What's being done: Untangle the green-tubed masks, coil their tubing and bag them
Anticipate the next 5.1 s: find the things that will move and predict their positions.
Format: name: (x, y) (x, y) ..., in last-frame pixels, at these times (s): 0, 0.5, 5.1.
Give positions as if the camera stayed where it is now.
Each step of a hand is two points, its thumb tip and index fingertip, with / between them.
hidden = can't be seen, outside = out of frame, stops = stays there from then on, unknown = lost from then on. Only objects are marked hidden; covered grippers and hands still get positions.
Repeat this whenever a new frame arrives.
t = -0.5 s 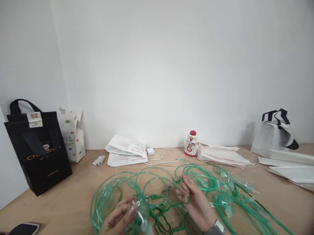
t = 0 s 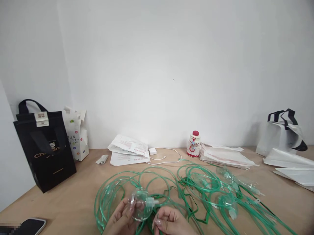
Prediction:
clear oxygen mask with green strap: (142, 204) (141, 209) outside
left hand: (134, 204)/(134, 201) (138, 204)/(139, 208) unknown
right hand: (156, 222)/(158, 223) (162, 210)/(158, 216) (153, 234)/(153, 233)

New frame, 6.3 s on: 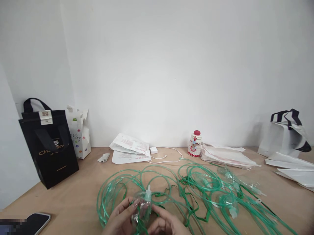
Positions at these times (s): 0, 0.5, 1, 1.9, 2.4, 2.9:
clear oxygen mask with green strap: (142, 210) (141, 215) (149, 221) (140, 212) (129, 207) (130, 207)
left hand: (138, 201)/(137, 201) (136, 197)/(140, 201) (146, 213)/(147, 214) (134, 201)/(135, 204) (123, 199)/(123, 196) (130, 197)/(129, 197)
right hand: outside/(146, 202) (154, 215)/(153, 222) (170, 194)/(167, 192) (186, 177)/(188, 174) (203, 170)/(201, 170) (199, 168)/(202, 165)

